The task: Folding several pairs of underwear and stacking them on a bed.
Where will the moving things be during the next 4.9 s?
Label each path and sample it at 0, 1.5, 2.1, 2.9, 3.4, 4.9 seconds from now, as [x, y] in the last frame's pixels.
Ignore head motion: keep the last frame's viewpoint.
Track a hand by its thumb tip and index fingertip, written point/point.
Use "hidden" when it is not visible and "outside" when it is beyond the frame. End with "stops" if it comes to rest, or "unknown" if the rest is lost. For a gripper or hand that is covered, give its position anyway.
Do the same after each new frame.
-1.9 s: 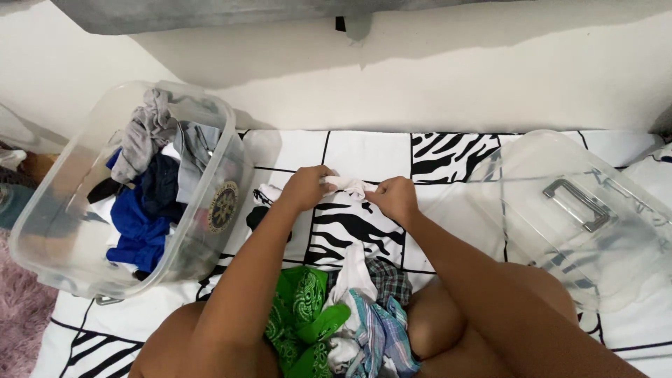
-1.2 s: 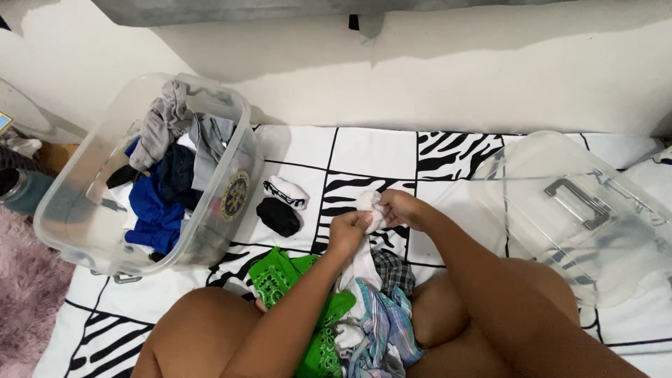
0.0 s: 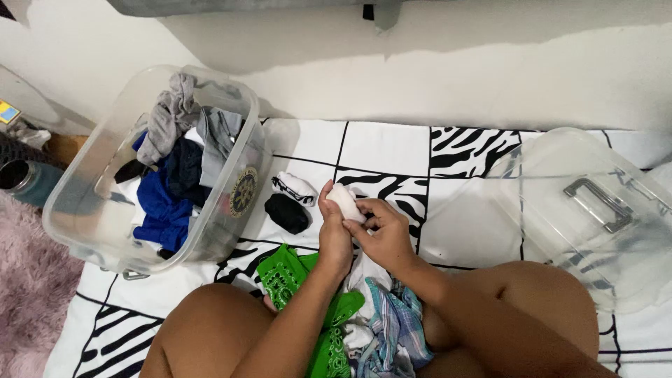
white underwear with black-lettered waistband: [345, 203] [354, 207] [374, 196] [356, 201] [379, 209] [370, 205]
left hand: [323, 199]/[332, 182] [364, 213]/[346, 184] [352, 205]/[350, 184] [338, 203]/[337, 192] [382, 213]/[366, 196] [356, 198]/[362, 191]
right hand: [349, 220]/[355, 204] [370, 192]/[351, 195] [358, 197]/[352, 197] [362, 201]/[370, 186] [397, 180]/[380, 189] [397, 180]/[365, 190]

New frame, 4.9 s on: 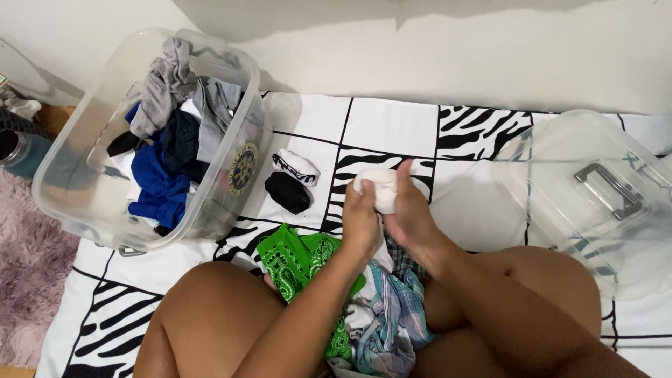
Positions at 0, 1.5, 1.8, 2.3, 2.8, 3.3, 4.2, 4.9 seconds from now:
white underwear with black-lettered waistband: [379, 189] [363, 193] [382, 190] [378, 196] [388, 195] [360, 201] [364, 197] [377, 203]
left hand: [366, 180]/[371, 174] [351, 190]/[328, 180] [370, 186]/[352, 174] [360, 195]/[354, 181] [363, 193]/[372, 191] [330, 185]/[354, 179] [336, 183]/[354, 178] [327, 173]/[356, 177]
right hand: [409, 164]/[375, 173] [368, 196]/[374, 184] [414, 170]/[390, 170] [405, 166]/[393, 172] [426, 158]/[383, 174] [406, 160]/[361, 187] [365, 195]/[385, 179] [403, 169]/[391, 182]

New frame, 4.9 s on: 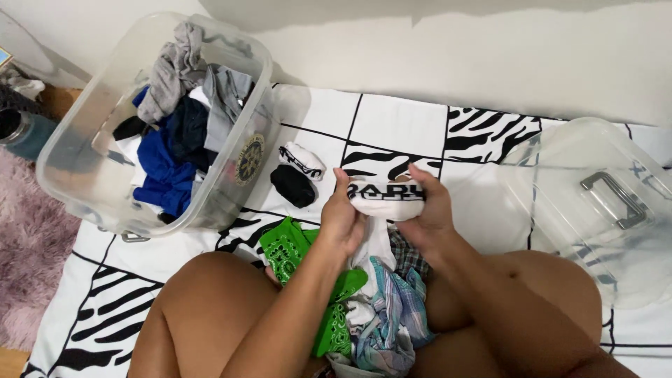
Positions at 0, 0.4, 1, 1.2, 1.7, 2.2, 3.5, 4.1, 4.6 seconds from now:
white underwear with black-lettered waistband: [385, 200] [401, 192] [373, 186] [371, 190] [379, 183] [387, 186] hidden hidden [328, 136]
gray briefs: [226, 102] [226, 102] [226, 102] [226, 102] [226, 102] [226, 102] [346, 165] [449, 155] [417, 159]
left hand: [336, 168]/[365, 173] [352, 177]/[368, 181] [343, 172]/[354, 182] [346, 176]/[354, 199] [370, 188]/[371, 206] [344, 161]/[366, 164] [387, 101]/[367, 114] [368, 129]/[359, 120] [363, 195]/[369, 192]
right hand: [413, 166]/[401, 179] [436, 161]/[422, 178] [370, 197]/[389, 178] [383, 184]/[387, 170] [389, 183]/[383, 169] [416, 158]/[392, 165] [388, 141]/[377, 45] [525, 157]/[516, 154] [501, 169]/[500, 167]

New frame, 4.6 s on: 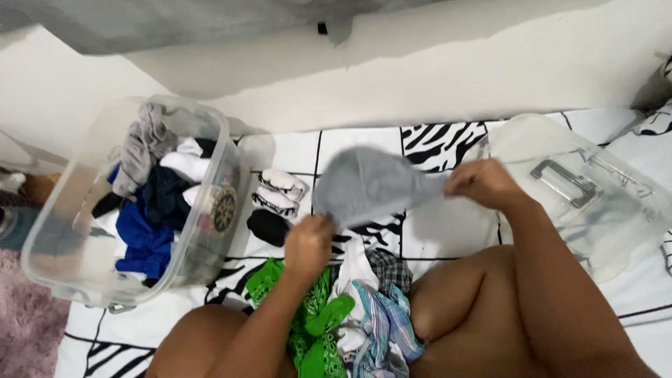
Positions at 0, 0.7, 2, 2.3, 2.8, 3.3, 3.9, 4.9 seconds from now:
gray briefs: [370, 187] [375, 200] [364, 194] [364, 192] [366, 191] [370, 196] [359, 200] [370, 188]
left hand: [328, 228]/[333, 224] [361, 225]/[351, 214] [330, 233]/[335, 219] [329, 224]/[335, 212] [334, 244]/[341, 216] [332, 255]/[339, 245] [379, 254]/[384, 225] [358, 216]/[365, 205]
right hand: [450, 182]/[449, 180] [407, 192]/[418, 180] [411, 218]/[412, 206] [412, 212]/[408, 205] [421, 218]/[414, 205] [426, 221]/[424, 210] [360, 158]/[364, 152] [421, 203]/[416, 197]

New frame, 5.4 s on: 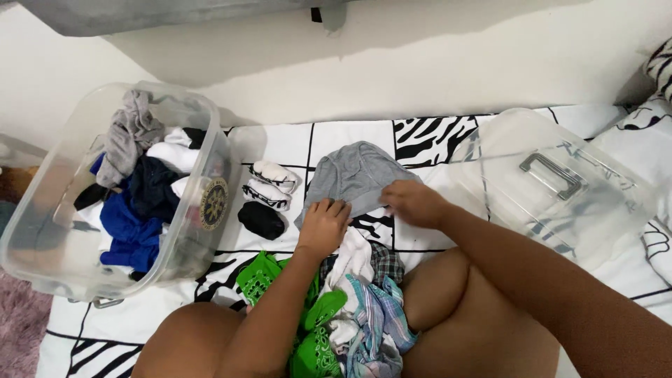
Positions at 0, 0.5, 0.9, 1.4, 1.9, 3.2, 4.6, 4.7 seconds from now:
gray briefs: [358, 183] [350, 173] [350, 179] [355, 188] [353, 188] [336, 199] [312, 195] [318, 194]
left hand: [348, 221]/[348, 207] [331, 189]/[323, 188] [342, 213]/[342, 199] [331, 203]/[336, 199] [347, 211]/[349, 194] [323, 200]/[314, 193] [313, 192]/[314, 190] [319, 192]/[318, 189]
right hand: [390, 211]/[385, 200] [378, 181]/[385, 175] [373, 204]/[364, 193] [377, 194]/[378, 192] [374, 205]/[364, 193] [343, 203]/[350, 199] [327, 203]/[322, 191] [329, 197]/[330, 189]

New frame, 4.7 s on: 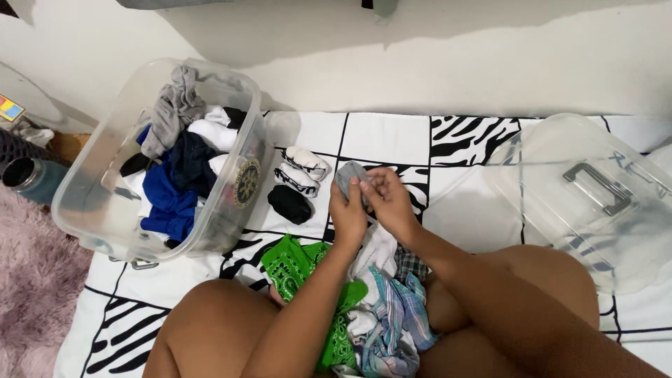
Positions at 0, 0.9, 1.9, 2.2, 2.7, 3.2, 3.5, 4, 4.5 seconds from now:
gray briefs: [352, 181] [352, 179] [366, 188] [370, 191] [382, 182] [351, 188] [379, 188] [385, 188] [390, 186]
left hand: [353, 179]/[352, 175] [347, 177]/[347, 170] [355, 180]/[361, 177] [357, 180]/[363, 158] [375, 197]/[351, 178] [337, 188]/[332, 170] [360, 190]/[358, 173] [372, 194]/[380, 189] [362, 186]/[376, 181]
right hand: [363, 184]/[365, 177] [376, 172]/[374, 184] [374, 182]/[365, 162] [379, 200]/[365, 161] [383, 188]/[391, 159] [362, 189]/[357, 178] [410, 163]/[382, 172] [416, 155]/[398, 173] [421, 151]/[394, 164]

